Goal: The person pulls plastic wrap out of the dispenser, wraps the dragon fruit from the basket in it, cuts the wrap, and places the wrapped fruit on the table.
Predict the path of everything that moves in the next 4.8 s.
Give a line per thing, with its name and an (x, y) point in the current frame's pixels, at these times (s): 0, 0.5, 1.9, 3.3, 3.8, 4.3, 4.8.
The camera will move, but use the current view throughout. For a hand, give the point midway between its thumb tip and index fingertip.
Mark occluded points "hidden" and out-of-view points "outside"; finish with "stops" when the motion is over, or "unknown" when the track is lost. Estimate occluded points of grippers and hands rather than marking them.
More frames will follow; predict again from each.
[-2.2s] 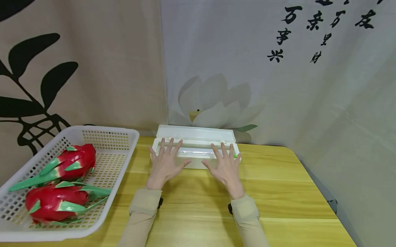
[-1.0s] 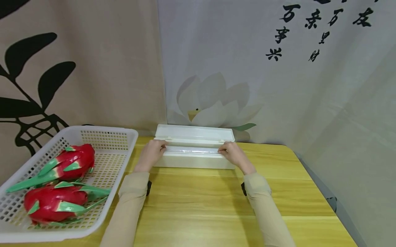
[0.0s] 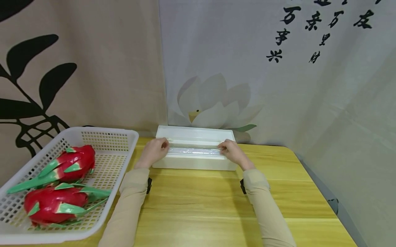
clear plastic wrap sheet: (195, 149) (195, 148) (196, 143) (198, 137) (199, 135) (199, 134) (199, 132)
left hand: (166, 147) (165, 147) (163, 134) (162, 124) (162, 120) (162, 118) (161, 114)
right hand: (215, 150) (217, 148) (222, 138) (226, 129) (228, 126) (228, 123) (230, 120)

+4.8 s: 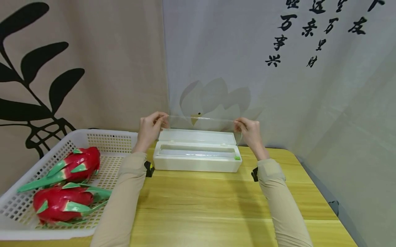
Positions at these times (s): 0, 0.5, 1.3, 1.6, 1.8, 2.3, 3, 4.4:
clear plastic wrap sheet: (200, 134) (201, 131) (202, 128) (202, 127) (202, 126) (202, 124) (202, 122) (203, 118)
left hand: (164, 116) (164, 112) (163, 106) (163, 104) (162, 103) (161, 100) (161, 96) (159, 89)
right hand: (230, 123) (232, 119) (235, 113) (235, 111) (236, 110) (237, 107) (239, 103) (244, 96)

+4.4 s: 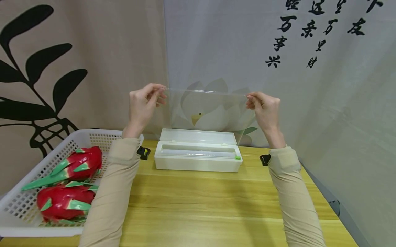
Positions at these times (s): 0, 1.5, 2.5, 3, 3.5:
clear plastic wrap sheet: (204, 118) (205, 113) (206, 115) (205, 134) (203, 158)
left hand: (161, 89) (158, 81) (157, 86) (150, 115) (144, 157)
right hand: (244, 96) (249, 88) (256, 94) (261, 127) (263, 172)

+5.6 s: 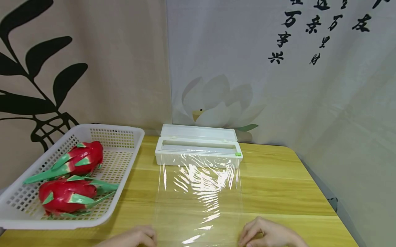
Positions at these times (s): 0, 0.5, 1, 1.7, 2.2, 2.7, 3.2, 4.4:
right hand: (240, 246) (240, 243) outside outside (251, 241) (233, 231) (236, 238) (237, 238)

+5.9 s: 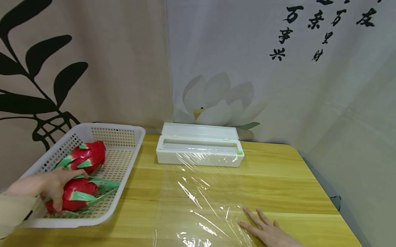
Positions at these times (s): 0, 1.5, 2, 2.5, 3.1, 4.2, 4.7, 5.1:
red dragon fruit with green leaves: (72, 193) (74, 183) (88, 171) (115, 166) (154, 173) (198, 194) (200, 201) (200, 199)
left hand: (72, 192) (71, 182) (89, 174) (120, 169) (156, 174) (198, 196) (204, 203) (204, 199)

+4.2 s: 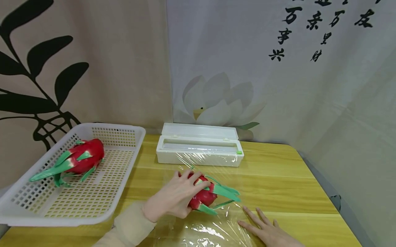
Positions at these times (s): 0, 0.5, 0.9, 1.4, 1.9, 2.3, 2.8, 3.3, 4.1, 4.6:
clear plastic wrap sheet: (200, 202) (200, 202) (200, 202) (200, 202) (200, 202) (200, 202) (202, 201) (203, 199) (204, 189) (203, 185)
left hand: (198, 196) (204, 202) (204, 198) (199, 197) (182, 205) (167, 240) outside (166, 244) (168, 206) (171, 189)

